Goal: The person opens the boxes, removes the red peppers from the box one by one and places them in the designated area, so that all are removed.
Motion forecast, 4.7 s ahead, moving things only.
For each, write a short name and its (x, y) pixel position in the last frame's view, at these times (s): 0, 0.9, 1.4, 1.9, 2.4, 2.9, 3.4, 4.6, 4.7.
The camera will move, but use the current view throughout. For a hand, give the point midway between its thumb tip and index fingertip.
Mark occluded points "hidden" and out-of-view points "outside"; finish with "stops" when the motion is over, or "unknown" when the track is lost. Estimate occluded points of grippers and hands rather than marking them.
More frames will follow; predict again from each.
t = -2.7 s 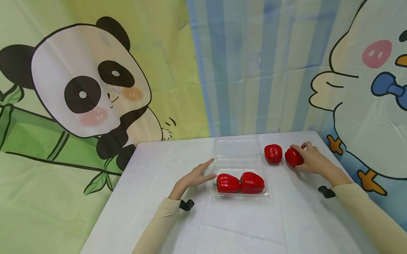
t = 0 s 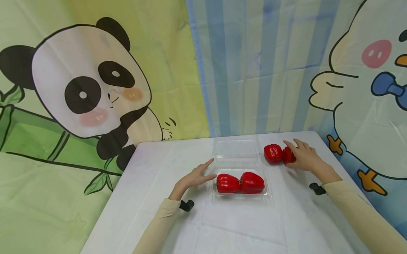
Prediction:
right hand: (286, 154) (270, 158) (258, 163) (247, 170) (236, 178) (230, 182) (227, 187) stops

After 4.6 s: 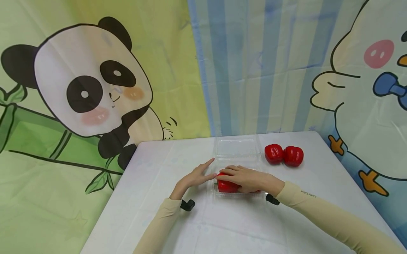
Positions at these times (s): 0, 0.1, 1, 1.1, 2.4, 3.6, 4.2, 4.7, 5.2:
red bell pepper: (228, 183) (228, 183) (228, 180) (228, 180) (232, 175) (243, 169) (255, 166) (268, 166) (275, 168)
right hand: (226, 186) (226, 186) (227, 183) (227, 183) (231, 179) (243, 173) (256, 169) (268, 168) (276, 169)

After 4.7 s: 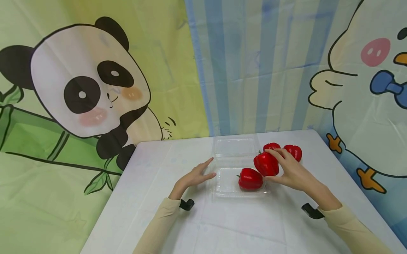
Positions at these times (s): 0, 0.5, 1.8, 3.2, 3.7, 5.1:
red bell pepper: (266, 164) (274, 167) stops
right hand: (267, 167) (274, 168) (276, 171) (275, 171) (274, 171) (252, 181)

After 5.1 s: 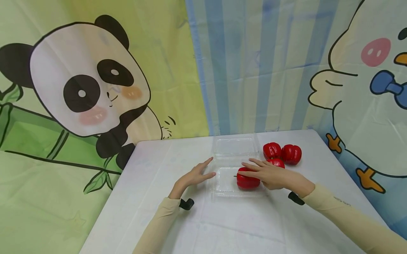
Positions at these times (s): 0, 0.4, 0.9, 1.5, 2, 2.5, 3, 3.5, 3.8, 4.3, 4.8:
red bell pepper: (248, 179) (244, 179) (242, 180) (239, 178) (241, 176) (245, 173) (255, 169) (263, 166) (270, 165) (277, 164) (284, 164)
right hand: (251, 180) (246, 182) (241, 183) (238, 181) (240, 179) (244, 176) (255, 173) (264, 169) (270, 168) (278, 168) (285, 168)

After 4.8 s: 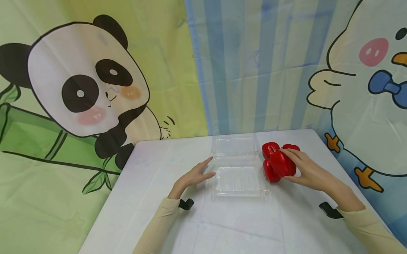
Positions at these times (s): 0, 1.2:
red bell pepper: (283, 164) (295, 168)
right hand: (284, 168) (294, 170)

